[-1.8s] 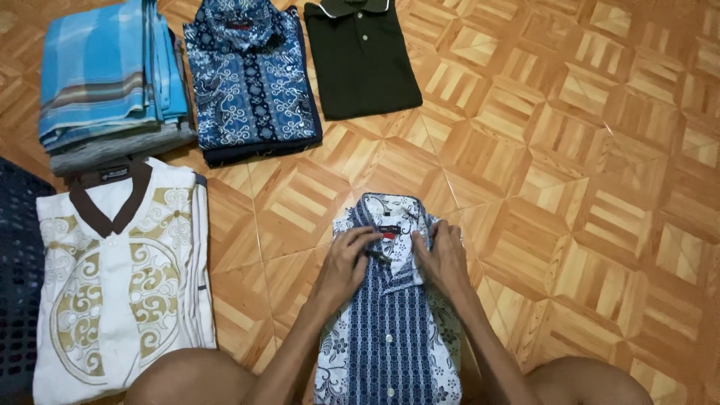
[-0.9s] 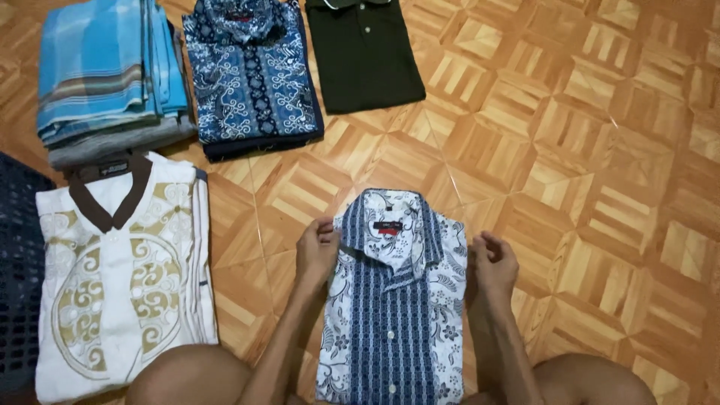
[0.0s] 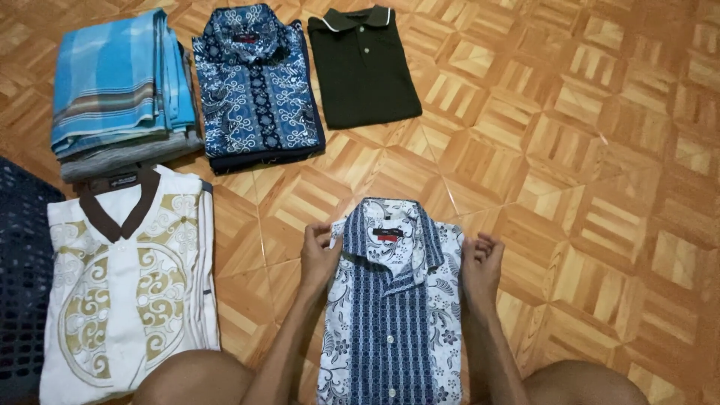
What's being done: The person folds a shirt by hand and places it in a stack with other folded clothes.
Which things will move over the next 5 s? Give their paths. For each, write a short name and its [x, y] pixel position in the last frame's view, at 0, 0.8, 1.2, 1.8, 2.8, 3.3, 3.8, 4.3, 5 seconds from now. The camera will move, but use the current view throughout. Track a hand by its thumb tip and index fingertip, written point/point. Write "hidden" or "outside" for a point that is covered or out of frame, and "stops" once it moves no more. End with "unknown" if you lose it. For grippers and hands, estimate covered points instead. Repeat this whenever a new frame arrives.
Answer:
white floral shirt with blue striped panel: [391, 307] [395, 303] [395, 303] [395, 303] [393, 335] [396, 340] stops
left hand: [346, 239]/[331, 229] [335, 243]/[325, 231] [377, 326]/[379, 316] [386, 318]/[381, 294] [383, 309]/[387, 307] [395, 317]/[394, 308] [393, 312]/[386, 309] [389, 311]/[388, 294] [387, 313]/[387, 306]
right hand: [463, 241]/[474, 239] [441, 271]/[441, 266] [428, 332]/[421, 323] [402, 323]/[404, 292] [408, 321]/[399, 316] [415, 314]/[407, 322] [416, 315]/[417, 315] [405, 324]/[403, 298] [398, 333]/[395, 306]

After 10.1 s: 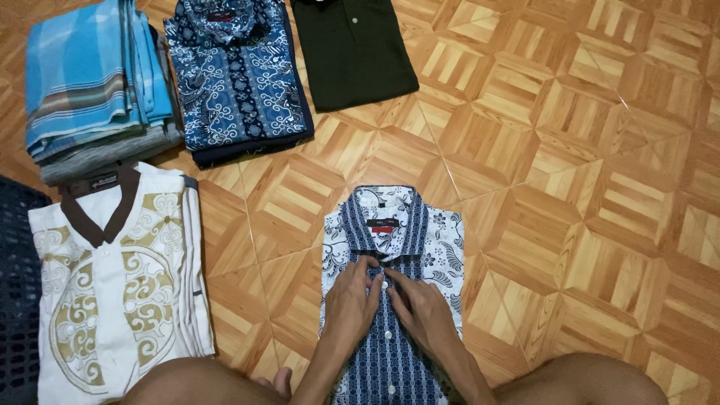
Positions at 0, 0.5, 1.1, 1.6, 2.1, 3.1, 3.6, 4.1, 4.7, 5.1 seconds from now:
left hand: [380, 275]/[377, 268] [381, 273]/[380, 268] [386, 271]/[390, 264] [403, 310]/[400, 294] [400, 309]/[403, 295] [401, 313]/[394, 304] [406, 305]/[395, 300] [407, 305]/[395, 299] [408, 305]/[395, 302] [406, 313]/[399, 302]
right hand: [390, 294]/[385, 271] [391, 293]/[387, 270] [401, 324]/[395, 307] [406, 298]/[393, 301] [414, 297]/[399, 301] [413, 295]/[397, 312] [404, 301]/[396, 313] [404, 302]/[397, 313] [406, 300]/[398, 311] [414, 295]/[404, 289]

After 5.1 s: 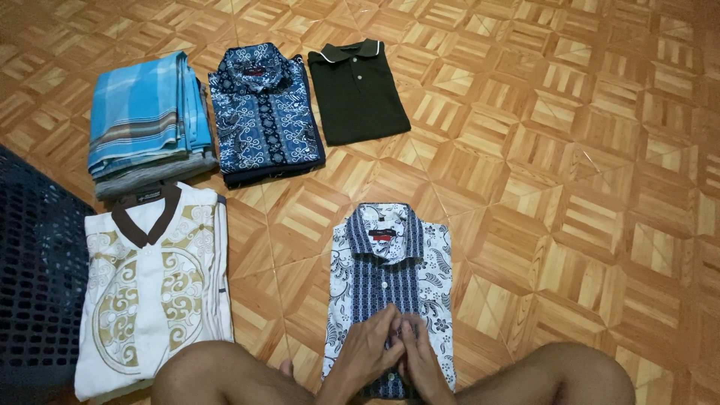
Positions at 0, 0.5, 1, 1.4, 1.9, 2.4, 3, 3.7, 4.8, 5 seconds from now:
left hand: [404, 339]/[396, 329] [392, 322]/[392, 312] [391, 322]/[389, 310] [392, 323]/[390, 310] [392, 326]/[390, 315] [387, 320]/[384, 315] [390, 318]/[390, 310] stops
right hand: [411, 321]/[402, 318] [414, 318]/[393, 319] [415, 319]/[392, 321] [414, 319]/[394, 322] [413, 322]/[393, 327] [412, 322]/[385, 318] [421, 314]/[391, 314] stops

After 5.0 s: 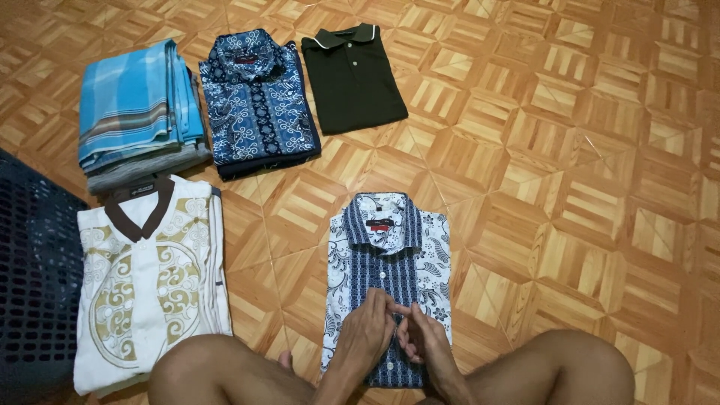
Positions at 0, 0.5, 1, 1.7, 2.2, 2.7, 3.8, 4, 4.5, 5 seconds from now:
left hand: [388, 313]/[389, 304] [391, 316]/[387, 306] [390, 315]/[389, 314] [388, 309]/[389, 303] [390, 302]/[384, 296] [386, 300]/[386, 300] [401, 321]/[401, 303] [399, 318]/[400, 300] [390, 317]/[398, 304] [381, 315]/[393, 309]
right hand: [415, 307]/[389, 305] [414, 309]/[387, 310] [411, 310]/[388, 309] [400, 325]/[391, 308] [393, 336]/[388, 308] [391, 338]/[388, 305] [413, 321]/[394, 318] [415, 319]/[395, 316] [413, 321]/[391, 311] [422, 315]/[386, 307]

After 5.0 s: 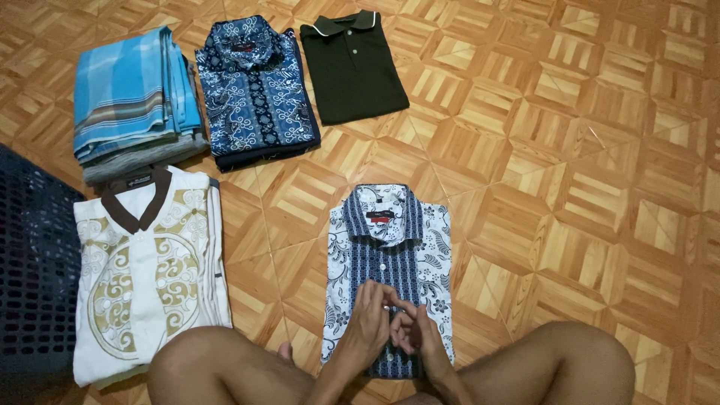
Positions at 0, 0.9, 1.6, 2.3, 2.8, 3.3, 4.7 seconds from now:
left hand: [381, 307]/[393, 302] [388, 308]/[395, 296] [387, 308]/[395, 296] [390, 309]/[393, 302] [388, 307]/[394, 302] [385, 295]/[387, 283] [361, 209]/[355, 211]
right hand: [422, 308]/[386, 300] [422, 304]/[390, 297] [423, 303]/[391, 297] [419, 303]/[388, 320] [418, 301]/[390, 298] [421, 295]/[407, 293] [414, 208]/[420, 203]

